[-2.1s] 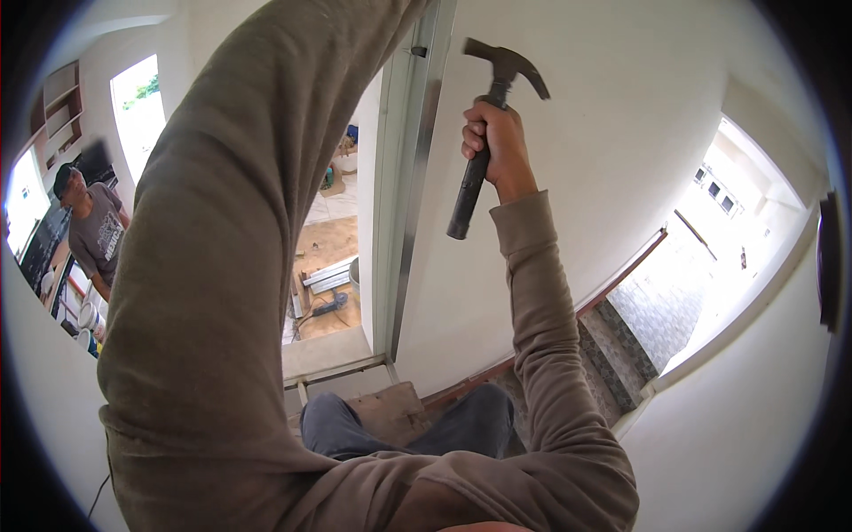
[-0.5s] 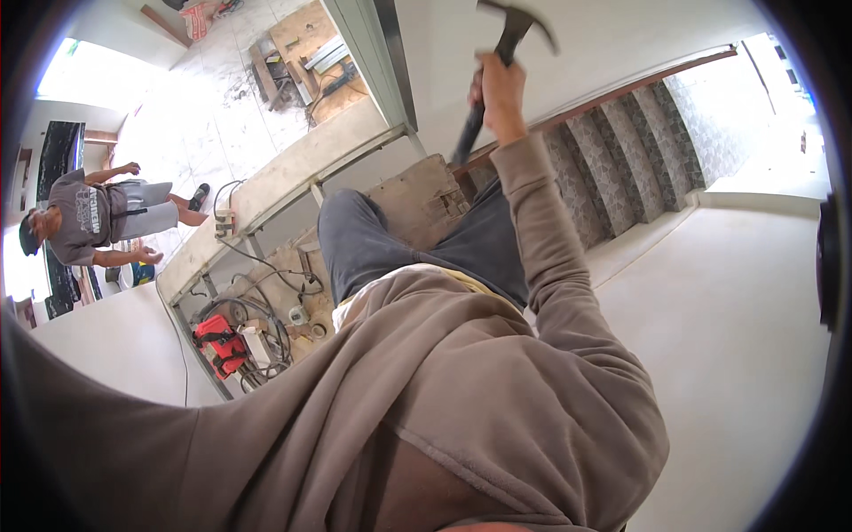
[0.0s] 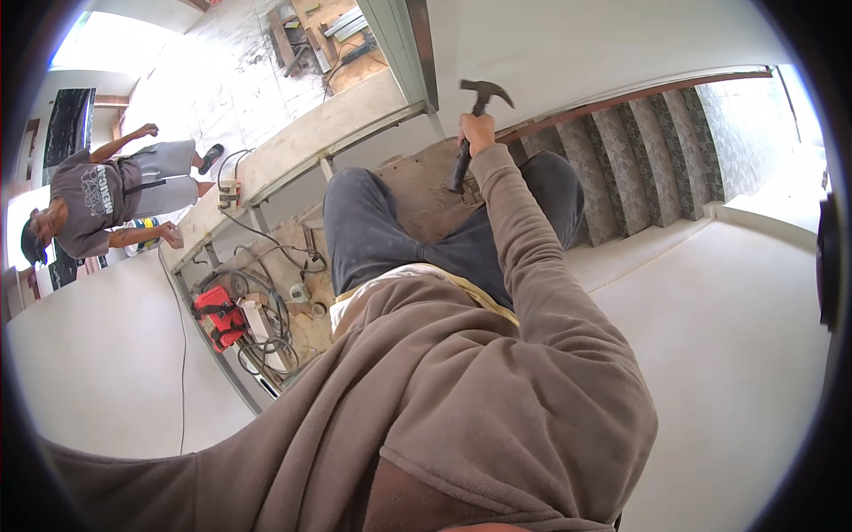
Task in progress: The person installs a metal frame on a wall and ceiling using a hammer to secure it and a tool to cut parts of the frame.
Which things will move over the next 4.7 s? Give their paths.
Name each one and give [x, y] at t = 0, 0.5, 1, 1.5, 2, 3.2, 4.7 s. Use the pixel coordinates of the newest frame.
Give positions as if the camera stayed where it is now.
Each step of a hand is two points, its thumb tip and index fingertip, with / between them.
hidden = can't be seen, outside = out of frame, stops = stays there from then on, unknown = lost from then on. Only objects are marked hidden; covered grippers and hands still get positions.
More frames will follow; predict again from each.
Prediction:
claw hammer with black handle: [473, 125] [463, 79] outside outside hidden hidden hidden
right hand: [457, 115]/[460, 119] [441, 66]/[447, 68] outside unknown

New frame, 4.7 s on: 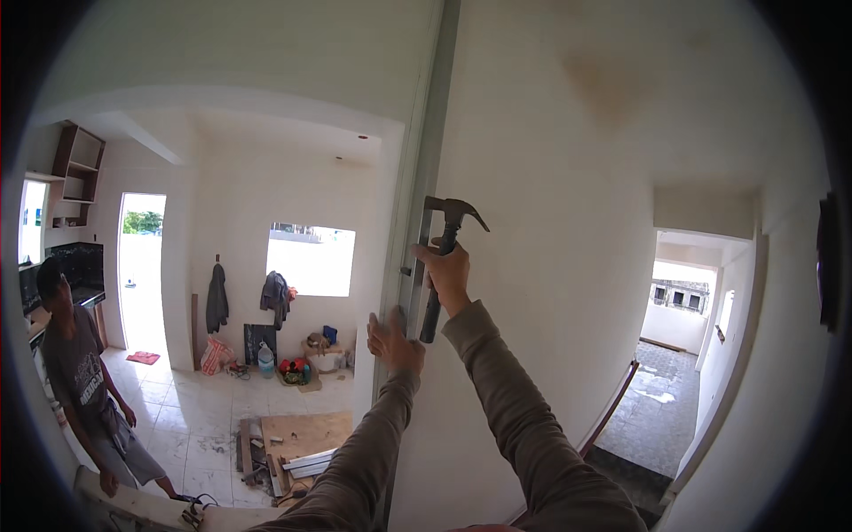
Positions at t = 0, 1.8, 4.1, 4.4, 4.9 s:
left hand: [409, 341]/[393, 307] [418, 333]/[406, 300] [392, 255]/[393, 251] [401, 256]/[401, 253] [401, 254]/[403, 252]
right hand: [417, 241]/[433, 243] [396, 531]/outside [399, 289]/[417, 289] stops

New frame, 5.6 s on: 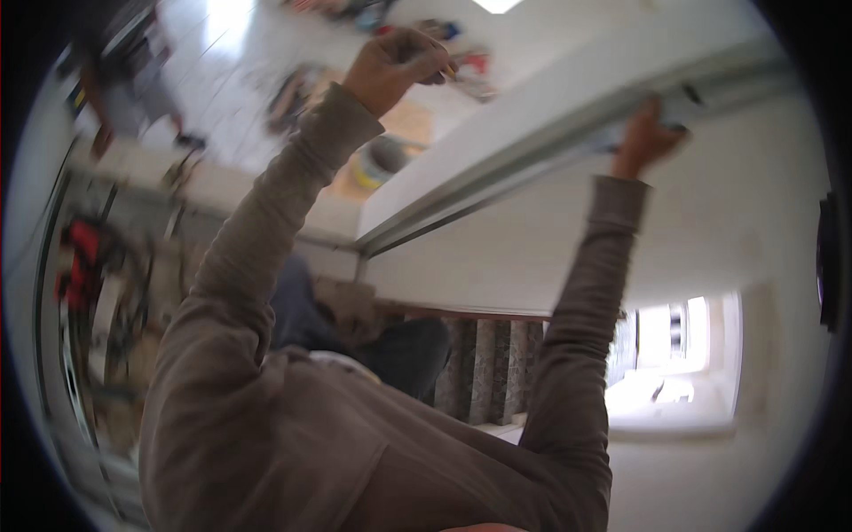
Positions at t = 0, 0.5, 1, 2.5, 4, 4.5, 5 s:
long silver metal channel: [632, 113] [639, 137] [610, 126] [655, 115] [648, 118] stops
short dark pencil: [446, 70] [186, 336] hidden [634, 90] hidden [639, 125] hidden
left hand: [443, 57]/[445, 60] [179, 338]/[179, 349] [172, 328]/[170, 327] [657, 91]/[662, 89] [616, 154]/[641, 112] [613, 156]/[630, 122] [614, 160]/[637, 107]
right hand: [658, 100]/[673, 121] [674, 104]/[682, 127] [635, 109]/[651, 120] [657, 105]/[660, 123] [658, 108]/[670, 98] [636, 116]/[637, 106] [641, 152]/[643, 153]

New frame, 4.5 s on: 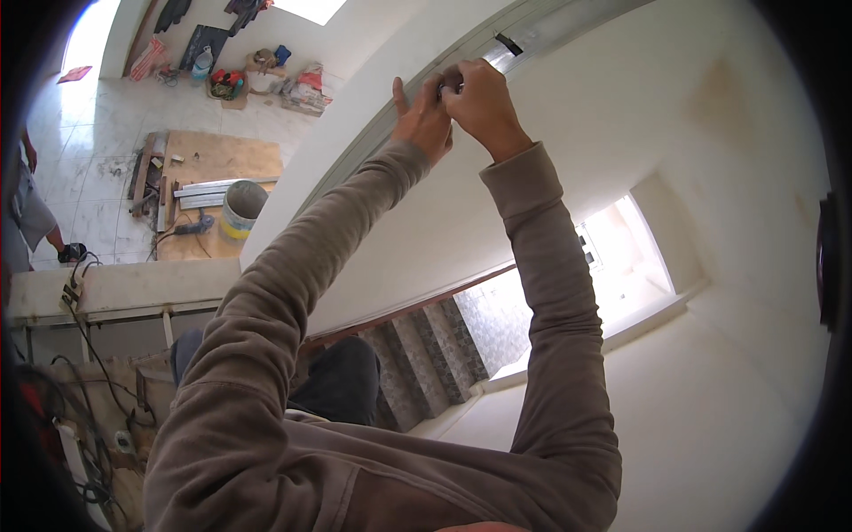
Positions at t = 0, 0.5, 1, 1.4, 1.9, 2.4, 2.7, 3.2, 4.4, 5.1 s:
long silver metal channel: [469, 74] [470, 78] [473, 75] [470, 78] [474, 74] [472, 79] [476, 81] [478, 72] [483, 72] [497, 89]
left hand: [443, 122]/[450, 86] [445, 124]/[452, 70] [451, 125]/[448, 80] [424, 111]/[431, 78] [452, 104]/[451, 94] [459, 113]/[451, 87] [465, 122]/[455, 77] [452, 116]/[449, 76] [447, 119]/[453, 74] [452, 140]/[467, 92]
right hand: [451, 79]/[451, 70] [464, 108]/[468, 109] [459, 91]/[453, 101] [457, 90]/[448, 101] [467, 84]/[449, 97] [472, 95]/[453, 98] [482, 105]/[458, 104] [564, 37]/[561, 39] outside/[557, 3] [589, 27]/[588, 42]

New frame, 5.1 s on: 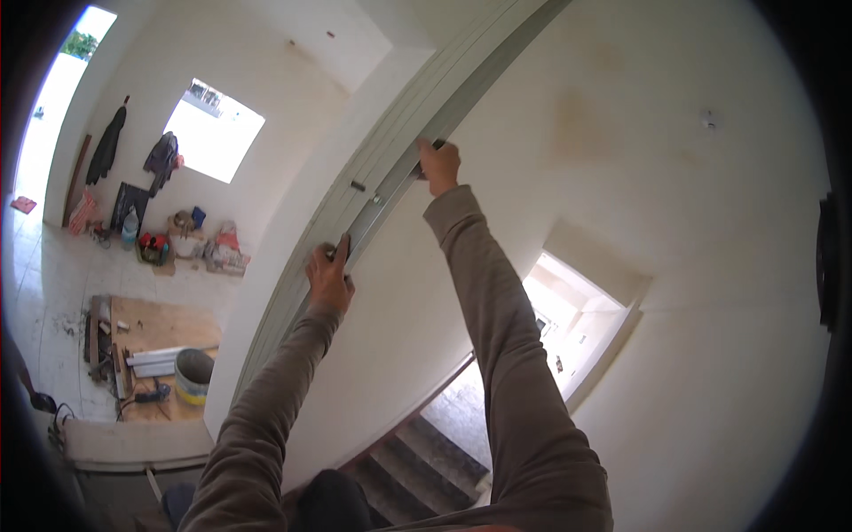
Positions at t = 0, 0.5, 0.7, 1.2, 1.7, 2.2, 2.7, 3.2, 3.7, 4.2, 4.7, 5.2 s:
short dark pencil: hidden hidden hidden [430, 150] [390, 178] [390, 180] [393, 179] stops
left hand: [342, 278]/[340, 235] [353, 279]/[346, 242] [331, 285]/[322, 251] [337, 277]/[328, 249] [342, 279]/[334, 253] stops
right hand: [418, 137]/[422, 149] [444, 140]/[451, 151] [413, 147]/[421, 159] [421, 156]/[424, 159] [379, 186]/[381, 185] [386, 190]/[385, 189] stops

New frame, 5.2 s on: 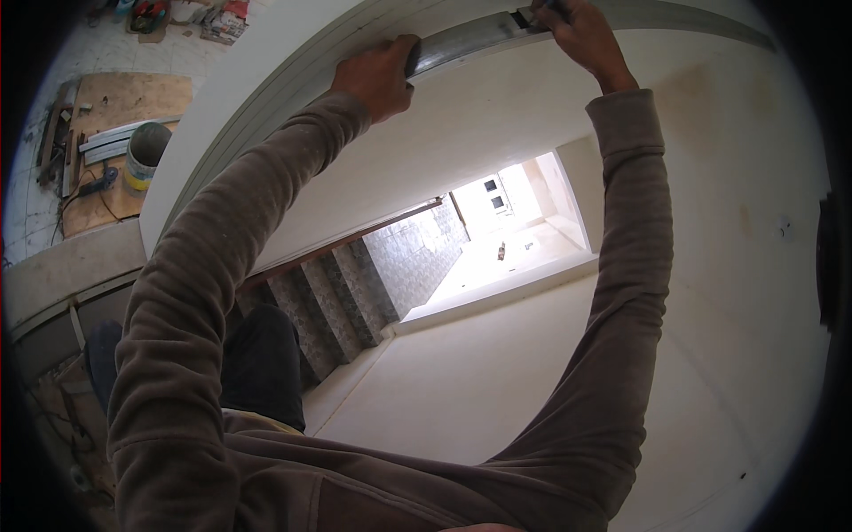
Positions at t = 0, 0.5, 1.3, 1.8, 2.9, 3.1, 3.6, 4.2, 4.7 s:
long silver metal channel: [463, 41] [465, 41] [455, 45] [447, 81] [354, 61] [286, 33] [254, 12] [139, 47] [181, 83]
short dark pencil: [559, 9] [559, 9] [566, 38] hidden hidden hidden hidden [579, 169] hidden
left hand: [408, 81]/[412, 40] [408, 81]/[412, 39] [391, 92]/[392, 49] [323, 154]/[322, 119] [168, 139]/[185, 89] [116, 104]/[131, 62] unknown
right hand: [544, 13]/[538, 13] [547, 15]/[541, 14] [580, 15]/[572, 25] [570, 46]/[565, 55] [614, 91]/[602, 78] [621, 91]/[612, 78] [635, 155]/[626, 144] [566, 201]/[575, 165] [356, 134]/[382, 109]

